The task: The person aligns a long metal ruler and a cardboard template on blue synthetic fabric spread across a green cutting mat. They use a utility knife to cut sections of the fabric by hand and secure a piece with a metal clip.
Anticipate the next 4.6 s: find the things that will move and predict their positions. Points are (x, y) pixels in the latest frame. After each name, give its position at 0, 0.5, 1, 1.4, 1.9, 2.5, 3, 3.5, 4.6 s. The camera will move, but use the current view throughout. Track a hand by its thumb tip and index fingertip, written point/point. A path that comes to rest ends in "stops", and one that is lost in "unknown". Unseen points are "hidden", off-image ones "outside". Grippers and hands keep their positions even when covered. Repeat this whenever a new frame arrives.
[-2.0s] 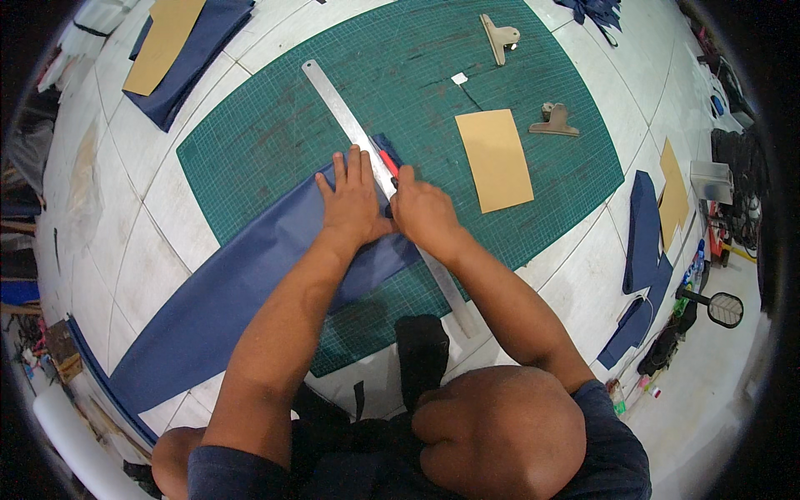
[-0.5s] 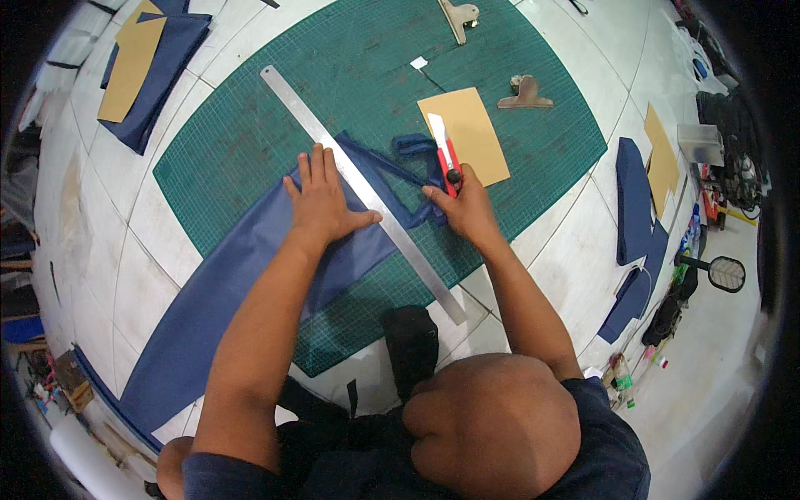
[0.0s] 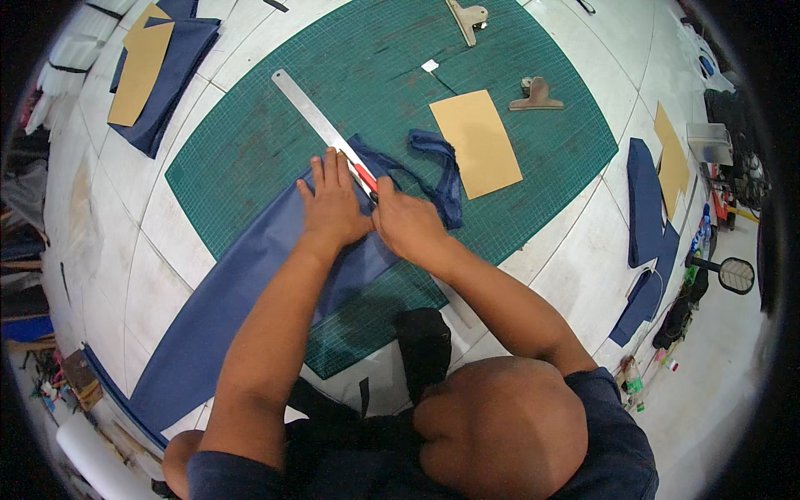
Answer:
long metal ruler: (371, 195) (371, 195) (371, 195) (371, 195) (371, 195) (371, 195) (411, 177) (346, 230) (339, 243)
red utility knife: (369, 181) (369, 167) (459, 277) (453, 184) (427, 102) (440, 205) (528, 235) (440, 280) (484, 220)
long folded blue fabric: (250, 282) (250, 282) (250, 282) (250, 282) (250, 282) (250, 282) (250, 282) (241, 301) (285, 273)
blue fabric scrap strips: (434, 172) (434, 172) (434, 172) (428, 177) (411, 154) hidden hidden hidden hidden
left hand: (380, 216)/(336, 152) (376, 221)/(338, 153) (386, 219)/(337, 152) (390, 156)/(370, 134) (408, 148)/(401, 138) (273, 268)/(260, 229) (335, 243)/(312, 196) (317, 233)/(295, 212) (362, 210)/(344, 210)
right hand: (376, 213)/(388, 197) (379, 192)/(386, 180) (468, 302)/(478, 289) (435, 219)/(463, 198) (410, 158)/(417, 112) (431, 246)/(453, 218) (519, 266)/(531, 252) (420, 301)/(440, 288) (380, 259)/(387, 243)

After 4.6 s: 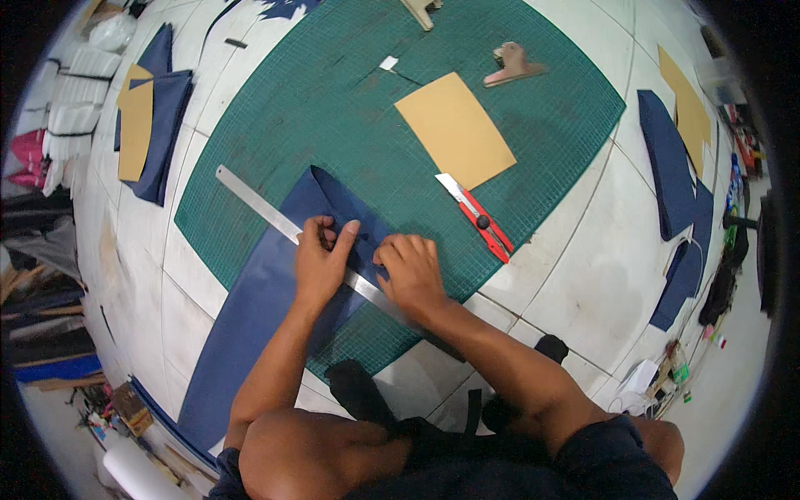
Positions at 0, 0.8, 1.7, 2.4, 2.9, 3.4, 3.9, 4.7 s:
rectangular cardboard template: (455, 130) (455, 130) (455, 130) (455, 130) (455, 130) (455, 130) (465, 129) (357, 215)
long folded blue fabric: (265, 302) (256, 299) (252, 303) (250, 303) (248, 304) (261, 298) (244, 318) (244, 318)
left hand: (349, 227)/(335, 229) (344, 233)/(338, 243) (341, 232)/(333, 251) (336, 235)/(335, 253) (336, 232)/(336, 251) (338, 238)/(345, 231) (338, 264)/(286, 224) (357, 253)/(293, 211)
right hand: (376, 274)/(378, 257) (350, 253)/(370, 256) (359, 243)/(366, 235) (356, 251)/(380, 254) (362, 250)/(370, 239) (387, 221)/(404, 181) (477, 124)/(508, 116) (380, 203)/(391, 180)

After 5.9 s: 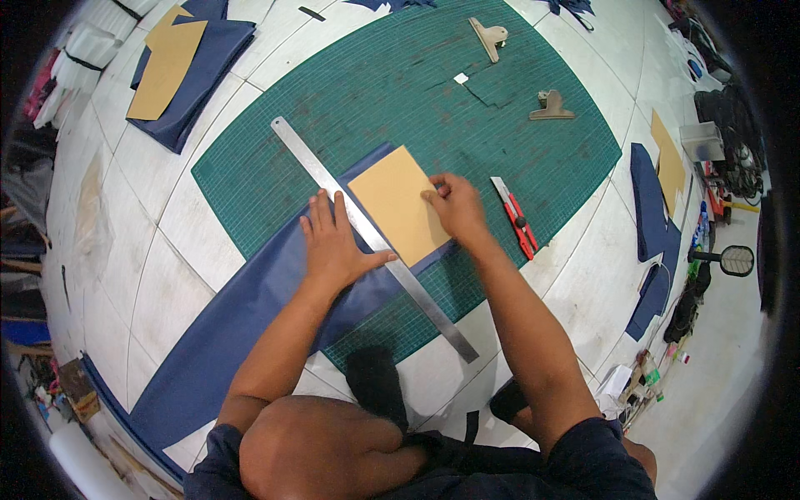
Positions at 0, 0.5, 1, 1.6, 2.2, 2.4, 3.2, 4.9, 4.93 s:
red utility knife: (516, 216) (516, 216) (516, 216) (516, 216) (516, 216) (516, 216) (516, 216) (352, 203) (350, 201)
rectangular cardboard template: (401, 205) (396, 207) (394, 208) (396, 208) (396, 209) (395, 208) (398, 210) (423, 158) (423, 158)
left hand: (390, 256)/(333, 194) (390, 253)/(334, 193) (383, 261)/(343, 194) (380, 263)/(343, 195) (380, 264)/(339, 195) (380, 265)/(340, 196) (378, 264)/(337, 195) (371, 259)/(329, 195) (370, 259)/(329, 194)
right hand: (424, 195)/(432, 182) (423, 194)/(429, 180) (423, 198)/(428, 185) (422, 196)/(428, 187) (425, 195)/(428, 186) (422, 194)/(427, 186) (425, 201)/(423, 186) (365, 224)/(369, 212) (365, 225)/(369, 213)

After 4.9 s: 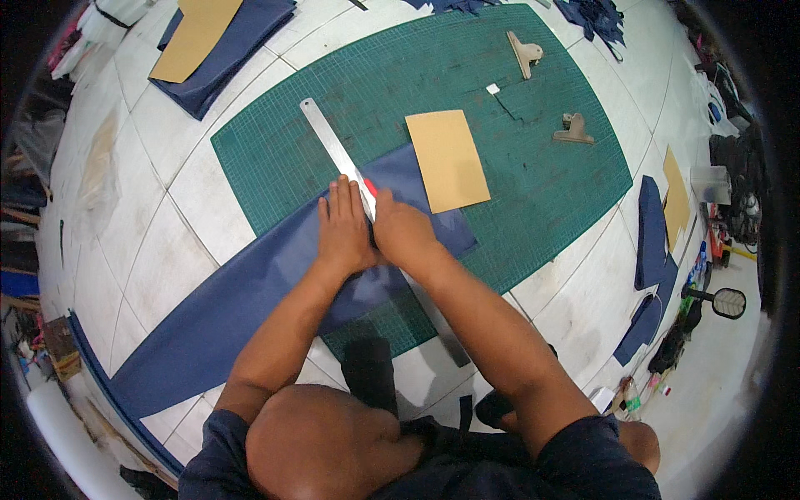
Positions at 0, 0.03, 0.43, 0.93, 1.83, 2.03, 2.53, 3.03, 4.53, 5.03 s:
long metal ruler: (384, 234) (384, 234) (384, 234) (384, 234) (384, 234) (384, 234) (371, 227) (344, 256) (386, 220) (382, 226)
red utility knife: (374, 194) (372, 191) (423, 272) (476, 281) (525, 185) (542, 191) (414, 295) (406, 222) (533, 121) (525, 145)
rectangular cardboard template: (448, 159) (448, 159) (448, 159) (448, 159) (478, 142) (507, 136) (506, 139) (506, 139) (503, 139) (456, 157)
long folded blue fabric: (275, 281) (275, 281) (275, 281) (275, 281) (275, 281) (275, 281) (275, 281) (238, 304) (278, 274) (278, 274)
blue fabric rectangle: hidden hidden (418, 215) (418, 215) (479, 200) (503, 188) (504, 179) stops
left hand: (381, 252)/(349, 182) (380, 251)/(350, 182) (390, 257)/(348, 181) (390, 257)/(348, 182) (391, 257)/(349, 181) (388, 256)/(349, 185) (343, 247)/(320, 213) (332, 241)/(318, 216) (397, 228)/(353, 179) (401, 233)/(355, 175)
right hand: (382, 216)/(387, 205) (382, 217)/(387, 205) (436, 298)/(437, 287) (473, 305)/(486, 293) (505, 210)/(523, 196) (513, 220)/(539, 207) (411, 318)/(425, 303) (396, 254)/(416, 241) (511, 148)/(538, 138) (498, 164)/(503, 155)

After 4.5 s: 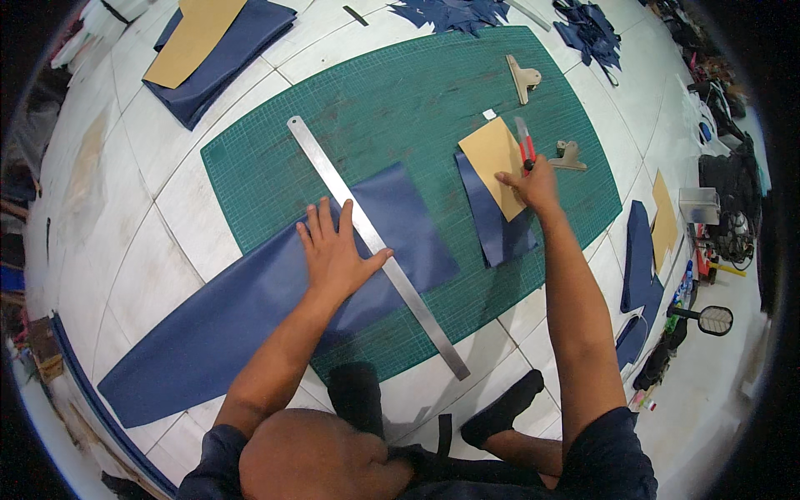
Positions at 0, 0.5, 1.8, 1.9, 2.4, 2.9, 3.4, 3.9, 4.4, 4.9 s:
long metal ruler: (376, 245) (371, 250) (365, 260) stops
red utility knife: (528, 147) (520, 176) (445, 206) (444, 205) (441, 201) (392, 202) (379, 211) stops
rectangular cardboard template: (496, 165) (451, 185) (397, 230) (398, 230) (399, 230) (395, 232) stops
left hand: (387, 253)/(344, 201) (391, 258)/(346, 198) (381, 262)/(348, 205) (382, 262)/(348, 204) (380, 260)/(346, 204) (379, 260)/(347, 202) (373, 278)/(334, 210) stops
right hand: (504, 173)/(531, 164) (492, 193)/(497, 183) (428, 230)/(449, 226) (427, 230)/(448, 224) (427, 230)/(448, 218) (401, 229)/(410, 207) (387, 240)/(389, 204) stops

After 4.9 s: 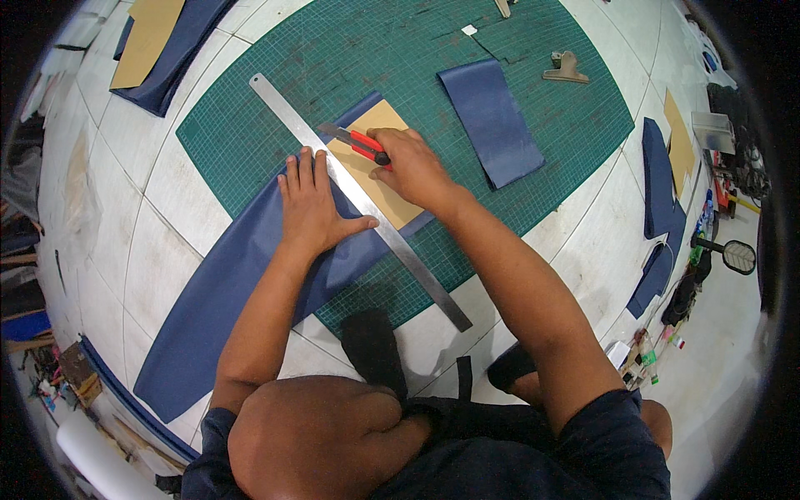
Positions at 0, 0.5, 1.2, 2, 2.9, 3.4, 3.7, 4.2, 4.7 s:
red utility knife: (361, 145) (363, 146) (364, 148) (345, 161) (436, 268) (472, 203) (467, 176) (473, 163) (536, 173)
rectangular cardboard template: (379, 165) (379, 165) (384, 164) (398, 146) (398, 146) (398, 146) (387, 134) (386, 128) (463, 108)
blue fabric rectangle: hidden hidden hidden hidden (395, 183) (395, 183) (388, 171) (390, 155) (460, 135)
left hand: (370, 221)/(317, 153) (372, 220)/(317, 153) (371, 221)/(319, 153) (367, 217)/(316, 152) (369, 219)/(314, 150) (360, 205)/(314, 150) (358, 203)/(314, 151) (345, 128)/(311, 102) (411, 88)/(395, 78)
right hand: (376, 174)/(374, 139) (376, 173)/(373, 135) (377, 165)/(379, 140) (357, 186)/(363, 171) (454, 295)/(454, 283) (437, 217)/(461, 219) (425, 193)/(455, 192) (430, 177)/(462, 175) (488, 175)/(516, 180)

